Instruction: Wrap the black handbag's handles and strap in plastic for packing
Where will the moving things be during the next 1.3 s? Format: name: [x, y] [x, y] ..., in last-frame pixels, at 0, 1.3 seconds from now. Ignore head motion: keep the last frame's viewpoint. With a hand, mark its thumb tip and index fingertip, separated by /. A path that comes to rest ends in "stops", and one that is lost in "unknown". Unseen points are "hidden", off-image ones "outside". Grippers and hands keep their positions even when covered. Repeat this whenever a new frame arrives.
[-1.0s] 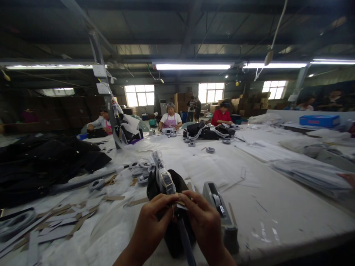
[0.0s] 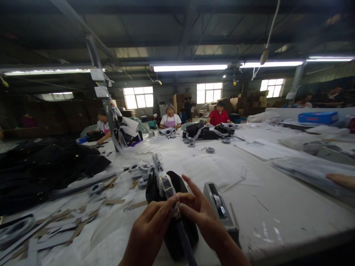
small hang tag on string: [176, 209] [184, 255]
left hand: [170, 214]/[178, 201] [186, 261]/[185, 259]
right hand: [181, 204]/[184, 177] [174, 201]/[177, 190]

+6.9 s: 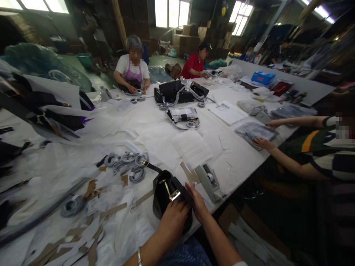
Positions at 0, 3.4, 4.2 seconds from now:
black handbag with gold clasp: [171, 198] [178, 201] [178, 201]
left hand: [188, 218]/[194, 206] [42, 201]/[48, 205] unknown

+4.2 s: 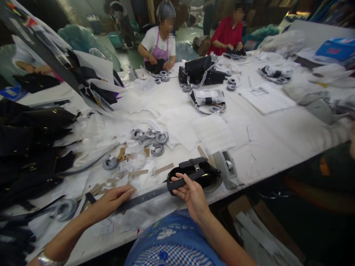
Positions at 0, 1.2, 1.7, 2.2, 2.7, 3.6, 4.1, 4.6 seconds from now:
black strap in clear plastic sleeve: [150, 195] [171, 201] [170, 204] [198, 200] [209, 193] [207, 201] hidden hidden
right hand: [184, 173]/[177, 174] [202, 203]/[200, 195] [210, 201]/[203, 198] [220, 194]/[211, 192] [223, 176]/[215, 167] [224, 180]/[220, 176] [223, 179]/[219, 175] [220, 185]/[217, 178]

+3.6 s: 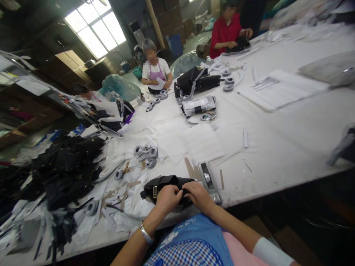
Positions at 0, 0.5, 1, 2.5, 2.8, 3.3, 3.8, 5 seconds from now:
black strap in clear plastic sleeve: [158, 213] hidden hidden [155, 210] [153, 210] [153, 209] [172, 202] [166, 207]
left hand: [182, 191]/[180, 198] [181, 191]/[180, 199] [179, 192]/[179, 200] [183, 191]/[183, 195] [183, 195]/[183, 187] [187, 198]/[187, 192] [180, 198]/[180, 193] [180, 195]/[172, 201]
right hand: [187, 194]/[182, 190] [187, 193]/[182, 189] [185, 199]/[180, 191] [187, 194]/[181, 189] [191, 194]/[184, 186] [189, 193]/[189, 194] [209, 188]/[208, 189] [183, 196]/[185, 204]

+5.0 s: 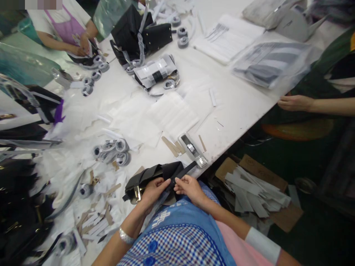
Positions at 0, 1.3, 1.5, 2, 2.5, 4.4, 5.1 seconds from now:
black handbag with gold clasp: [154, 183] [156, 180] [156, 180] [156, 179] [155, 180] [149, 190] [149, 190]
black strap in clear plastic sleeve: [162, 198] [162, 197] [162, 197] [162, 197] [163, 197] [140, 231] [99, 259]
left hand: [171, 179]/[166, 188] [174, 182]/[168, 185] [174, 182]/[168, 185] [174, 184]/[171, 183] [172, 186]/[173, 181] [127, 238]/[137, 238] [112, 226]/[126, 215]
right hand: [175, 178]/[179, 183] [175, 181]/[177, 185] [173, 180]/[177, 184] [173, 181]/[178, 185] [171, 184]/[177, 186] unknown

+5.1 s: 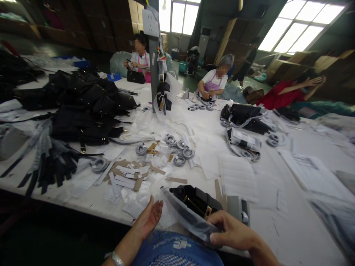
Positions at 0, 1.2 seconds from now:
black strap in clear plastic sleeve: [189, 217] [188, 184]
left hand: [156, 197]/[159, 200] [169, 152]/[175, 147]
right hand: [211, 240]/[209, 243] [222, 219]/[219, 224]

